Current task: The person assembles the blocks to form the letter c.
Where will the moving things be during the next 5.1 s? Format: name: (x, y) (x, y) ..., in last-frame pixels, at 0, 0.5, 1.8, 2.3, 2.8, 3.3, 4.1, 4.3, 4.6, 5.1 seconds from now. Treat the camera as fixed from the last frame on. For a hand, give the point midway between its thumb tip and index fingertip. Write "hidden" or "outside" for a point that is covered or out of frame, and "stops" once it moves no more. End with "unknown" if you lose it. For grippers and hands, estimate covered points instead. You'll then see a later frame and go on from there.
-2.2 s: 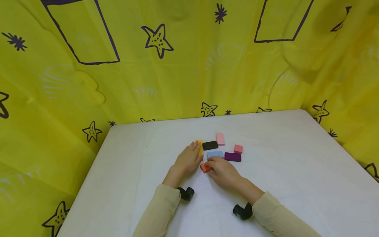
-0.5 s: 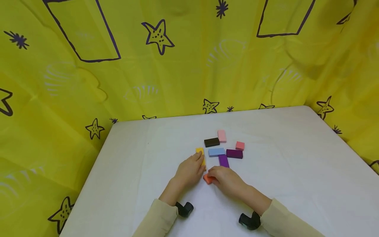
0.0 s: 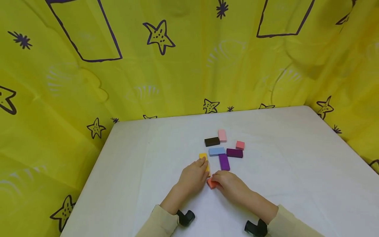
long yellow block: (205, 161) (207, 167) (211, 180) stops
long salmon pink block: (213, 182) (217, 188) (225, 201) (226, 205) (225, 208) (224, 210) (221, 209) stops
left hand: (211, 167) (213, 173) (217, 184) stops
right hand: (216, 184) (220, 189) (229, 203) (229, 208) (229, 213) (226, 216) (220, 214) (220, 213) (220, 213) (217, 209)

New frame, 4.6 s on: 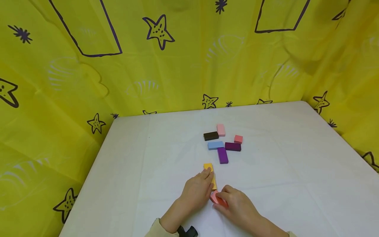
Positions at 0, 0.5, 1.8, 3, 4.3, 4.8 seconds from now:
bright purple block: (223, 155) (223, 155) (223, 155) (220, 156) (211, 158) (209, 157)
right hand: (218, 204) (216, 200) (218, 162) (224, 161) (215, 162) (214, 161)

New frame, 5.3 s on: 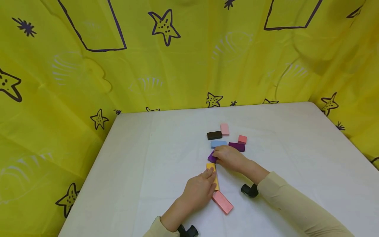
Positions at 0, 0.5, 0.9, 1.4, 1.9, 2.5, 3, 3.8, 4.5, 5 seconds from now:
dark plum block: (237, 147) (237, 147) (237, 147) (237, 147) (233, 148) (236, 147) (235, 146) (237, 150) (242, 164) (242, 172)
left hand: (218, 179) (218, 179) (218, 179) (219, 178) (220, 179) (221, 187) (231, 205) (229, 208) stops
right hand: (217, 161) (217, 162) (217, 161) (221, 157) (231, 150) (239, 150) (239, 148) (240, 153) (246, 167) (246, 176)

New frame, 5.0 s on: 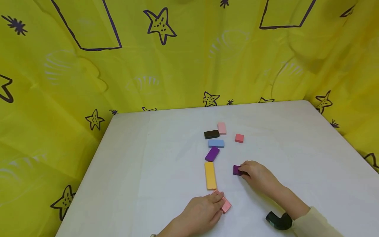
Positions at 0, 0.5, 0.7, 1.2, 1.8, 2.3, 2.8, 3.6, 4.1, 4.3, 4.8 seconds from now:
dark plum block: (239, 170) (240, 182) (240, 184) (240, 189) (240, 198) (239, 204) (239, 207) (238, 210) stops
right hand: (243, 175) (244, 185) (245, 188) (244, 194) (244, 202) (243, 208) (242, 213) (242, 216) stops

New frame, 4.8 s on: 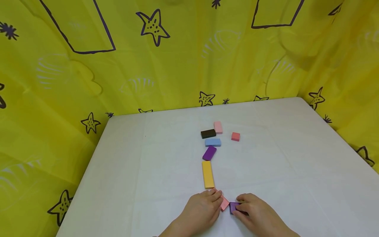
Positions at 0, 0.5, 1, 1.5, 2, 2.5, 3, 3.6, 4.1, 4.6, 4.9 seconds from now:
left hand: (224, 204) (226, 196) (216, 173) (213, 162) stops
right hand: (237, 213) (234, 192) (227, 167) (222, 152) (221, 146) (219, 144) (217, 145) (220, 145) (224, 144) stops

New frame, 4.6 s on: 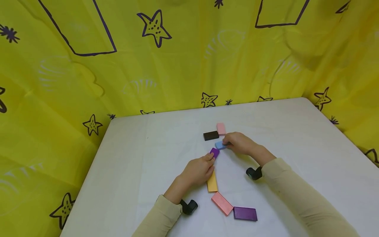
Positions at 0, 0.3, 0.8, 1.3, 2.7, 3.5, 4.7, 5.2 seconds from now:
pale pink block: (221, 129) (221, 129) (221, 129) (221, 129) (221, 129) (220, 127) (230, 124) (240, 124)
right hand: (228, 146) (228, 147) (229, 148) (230, 148) (225, 130) (223, 127) (233, 127) (243, 127)

